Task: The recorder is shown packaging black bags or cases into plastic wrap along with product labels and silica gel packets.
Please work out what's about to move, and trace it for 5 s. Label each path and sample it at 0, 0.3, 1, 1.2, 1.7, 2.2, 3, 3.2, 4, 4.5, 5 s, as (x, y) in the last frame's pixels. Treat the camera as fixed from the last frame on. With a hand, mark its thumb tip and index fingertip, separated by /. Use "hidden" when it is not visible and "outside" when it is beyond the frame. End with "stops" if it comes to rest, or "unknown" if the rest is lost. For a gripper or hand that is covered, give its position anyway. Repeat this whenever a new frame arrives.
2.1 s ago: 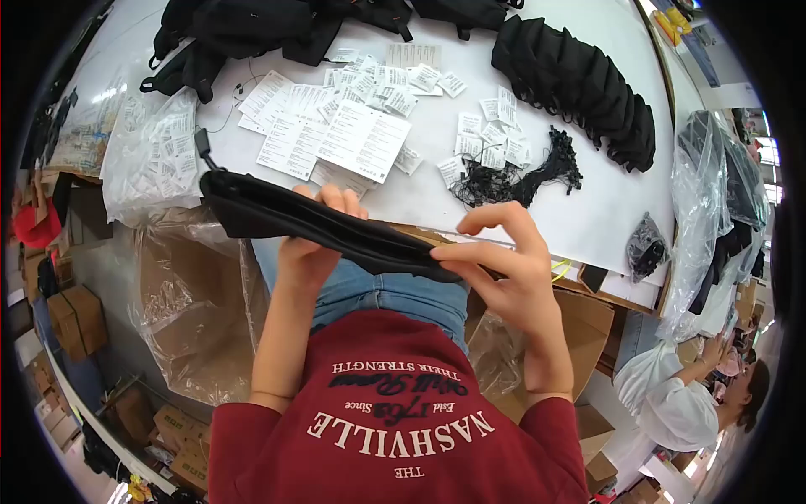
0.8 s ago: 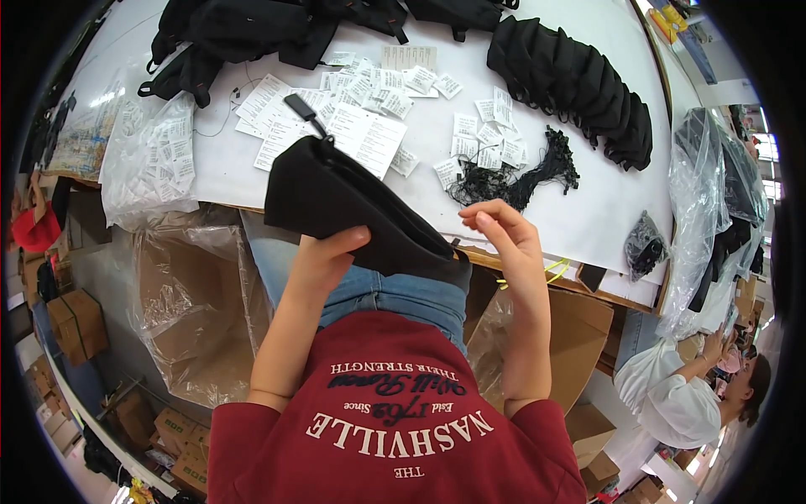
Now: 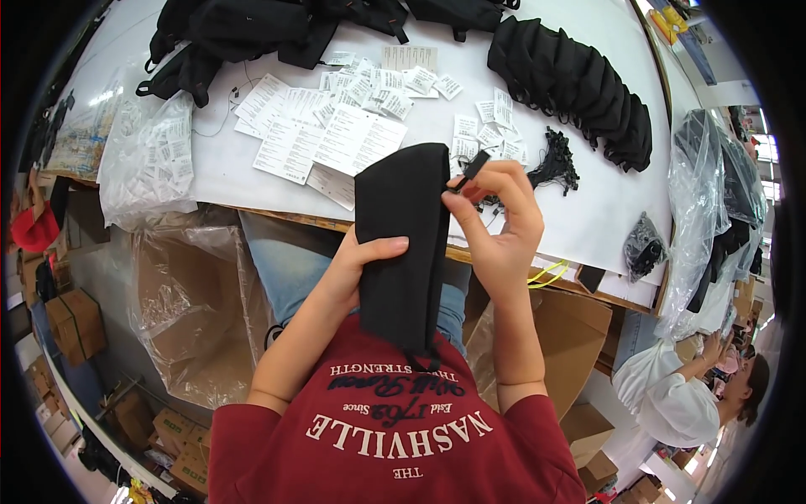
black zippered pouch: (403, 246) (374, 214) (358, 206) (356, 204) (399, 189) (416, 238) (549, 157) (640, 135) (657, 127) (646, 140) (649, 139)
left hand: (402, 242)/(411, 215) (363, 200)/(389, 200) (340, 188)/(371, 204) (349, 186)/(374, 175) (362, 188)/(389, 179) (362, 224)/(366, 199) (396, 213)/(399, 179) (508, 194)/(509, 190) (596, 131)/(611, 123) (595, 126)/(611, 113) (444, 194)/(443, 164)
right hand: (450, 199)/(464, 192) (405, 259)/(414, 247) (387, 309)/(396, 297) (389, 309)/(398, 298) (427, 264)/(404, 221) (481, 261)/(486, 222) (587, 208)/(590, 187) (646, 172)/(648, 167) (645, 143)/(658, 146) (616, 123)/(628, 119) (632, 101)/(633, 94)

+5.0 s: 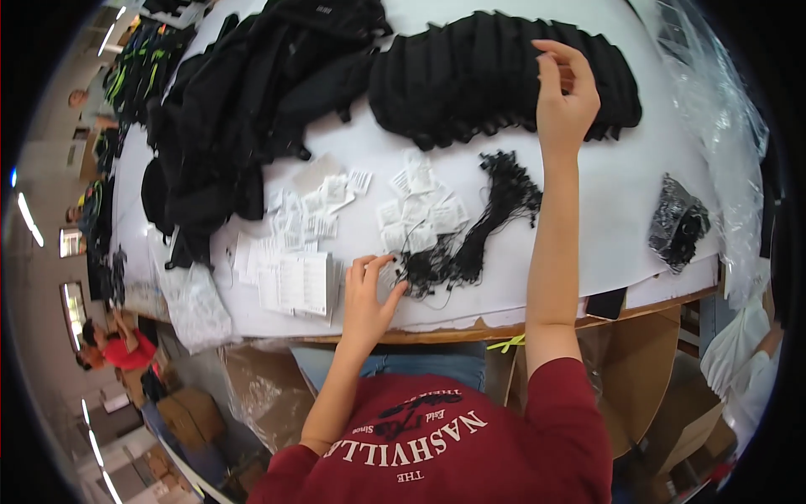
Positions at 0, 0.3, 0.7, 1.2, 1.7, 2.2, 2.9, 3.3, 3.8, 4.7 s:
thin black tag string: hidden (394, 281) (359, 253) (366, 229) (398, 214) (417, 209) (414, 230) (410, 237) (406, 237) (347, 214)
left hand: (403, 284)/(390, 258) (391, 289)/(382, 283) (352, 263)/(348, 264) (362, 254)/(359, 252) (394, 267)/(395, 261) (390, 266)/(396, 261) (401, 261)/(406, 266) (399, 257)/(404, 259) (401, 260)/(397, 248) (357, 216)/(338, 209)
right hand: (547, 56)/(539, 47) (412, 132)/(402, 131) (356, 238)/(352, 236) (350, 188)/(367, 198) (383, 130)/(365, 133) (439, 93)/(412, 92) (408, 185)/(400, 207) (415, 202)/(413, 224) (425, 194)/(414, 217) (355, 187)/(338, 155)

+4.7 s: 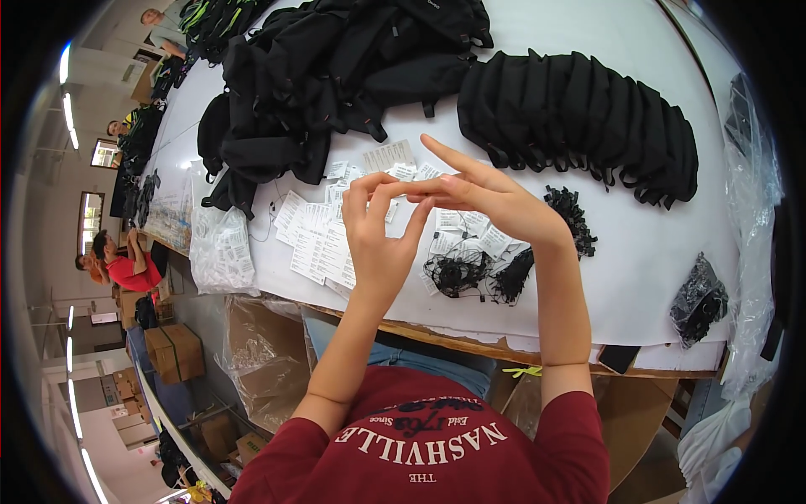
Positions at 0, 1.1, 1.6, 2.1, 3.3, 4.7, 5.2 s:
black zippered pouch: hidden (342, 114) (342, 114) (342, 114) (342, 114) (399, 167) (383, 171)
black and white booklet hang tag: (339, 253) (351, 255) (335, 238) (373, 251) (406, 247) hidden (417, 209)
thin black tag string: (422, 198) (428, 202) (406, 213) (395, 227) (390, 210) (421, 201) (411, 201)
left hand: (429, 203)/(414, 190) (377, 257)/(330, 212) (364, 252)/(319, 211) (385, 243)/(379, 227) (376, 200)/(380, 202) (416, 210)/(415, 193) (378, 212)/(382, 205)
right hand: (443, 174)/(427, 140) (425, 197)/(432, 201) (407, 212)/(412, 215) (403, 230)/(410, 228) (401, 224)/(404, 222) (430, 206)/(430, 201) (434, 192)/(432, 177)

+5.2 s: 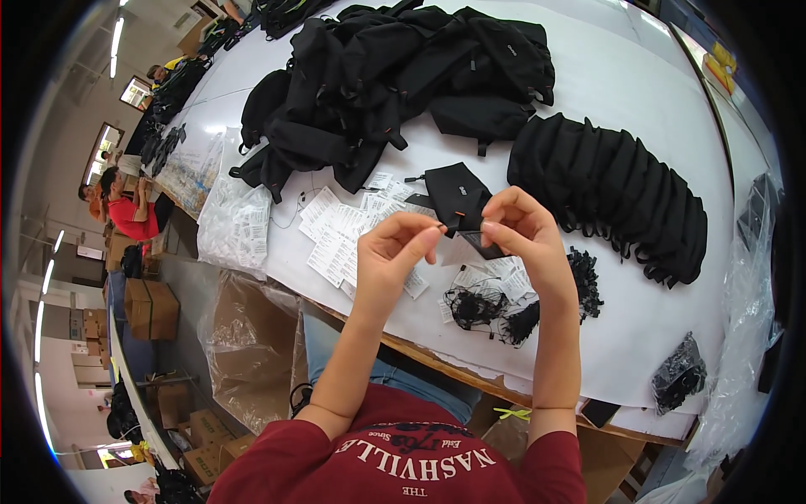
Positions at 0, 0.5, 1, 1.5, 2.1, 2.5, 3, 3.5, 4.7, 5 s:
black zippered pouch: (458, 199) (466, 204) (479, 207) (482, 210) (481, 219) (464, 239) (468, 249) (468, 258) (355, 200) (350, 202)
black and white booklet hang tag: (485, 243) (490, 265) (481, 282) (476, 290) (503, 322) (517, 338) hidden hidden (528, 250) (557, 229)
thin black tag string: (463, 232) (467, 252) (466, 260) (459, 263) hidden hidden hidden hidden (476, 217) (471, 214)
left hand: (430, 233)/(435, 228) (452, 256)/(449, 262) (454, 258)/(456, 266) (459, 261)/(452, 253) (507, 343)/(500, 333) (464, 263)/(464, 242) (460, 272)/(460, 251) (460, 276)/(462, 261) (339, 213)/(325, 211) (334, 217)/(320, 217)
right hand: (487, 229)/(487, 216) (481, 245)/(475, 228) (473, 248)/(470, 228) (461, 257)/(465, 245) (476, 245)/(484, 230) (484, 239)/(495, 237) (480, 254)/(494, 246) (481, 257)/(493, 250) (495, 287)/(513, 223) (549, 240)/(555, 231)

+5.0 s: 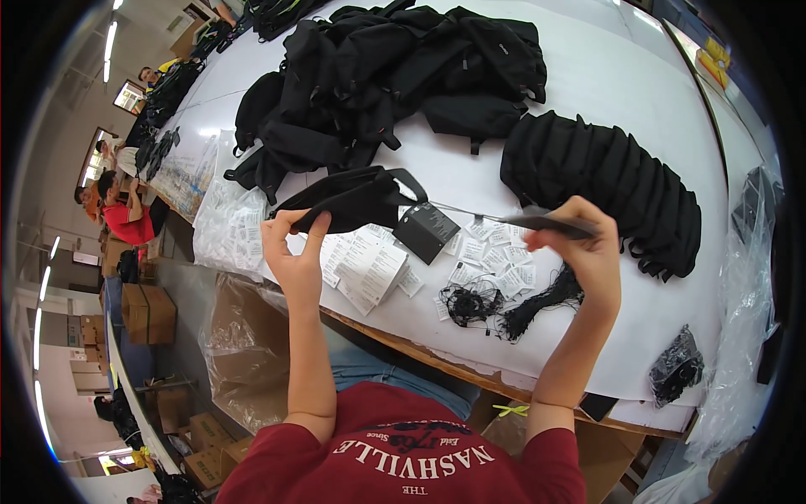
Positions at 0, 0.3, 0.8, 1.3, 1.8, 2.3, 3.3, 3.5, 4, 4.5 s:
black zippered pouch: (346, 202) (403, 221) (435, 246) (448, 252) (462, 236) (443, 219) (431, 227) (416, 234) (387, 275) (455, 340)
black and white booklet hang tag: (552, 226) (581, 176) (555, 182) (495, 218) hidden hidden hidden hidden hidden hidden
thin black tag string: (466, 212) (532, 218) (547, 254) hidden hidden hidden hidden hidden hidden hidden
left hand: (331, 217)/(316, 217) (385, 236)/(374, 229) (417, 258)/(408, 245) (440, 269)/(435, 257) (447, 254)/(445, 244) (426, 244)/(430, 237) (401, 247)/(408, 236) (394, 256)/(399, 247) (361, 293)/(360, 284) (435, 356)/(442, 350)
right hand: (544, 236)/(550, 228) (585, 174)/(570, 183) (571, 176)/(558, 191) (496, 220)/(521, 225) (503, 227)/(497, 221) (514, 253)/(507, 243) (501, 272)/(507, 262) (490, 283)/(480, 269) (468, 310)/(472, 305) (558, 366)/(553, 365)

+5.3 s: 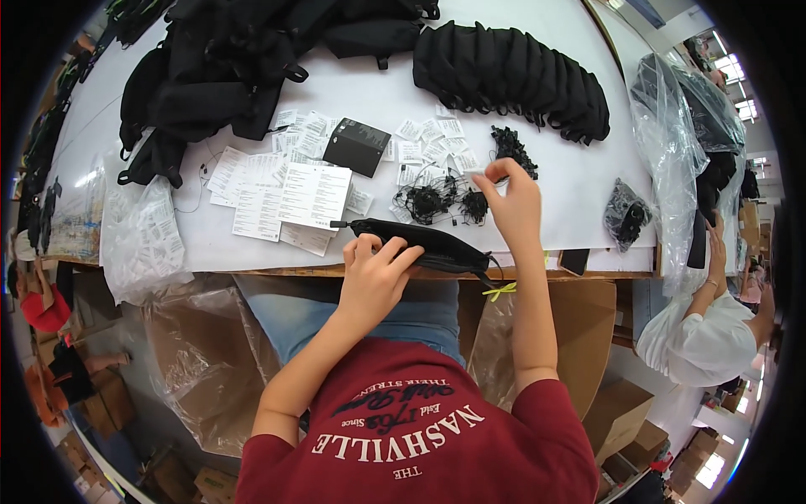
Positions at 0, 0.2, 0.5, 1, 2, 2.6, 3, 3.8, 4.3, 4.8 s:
black zippered pouch: (422, 246) (415, 242) (424, 251) (412, 221) (361, 263) (378, 268) (345, 228) (387, 239) (376, 247) (399, 244)
white silica gel packet: (480, 178) (441, 238) hidden hidden hidden hidden hidden hidden hidden hidden
left hand: (411, 270)/(415, 253) (416, 267)/(419, 251) (417, 274)/(419, 260) (395, 258)/(346, 213) (359, 272)/(356, 237) (377, 268)/(377, 242) (335, 216)/(343, 200) (339, 230)/(311, 164) (331, 228)/(328, 207) (343, 232)/(346, 208)
right hand: (473, 180)/(489, 180) (445, 244)/(459, 234) (445, 279)/(455, 238) (447, 272)/(450, 261) (421, 275)/(416, 243) (417, 235)/(421, 234) (380, 300)/(387, 296) (439, 271)/(448, 218) (440, 270)/(425, 230) (470, 231)/(470, 205)

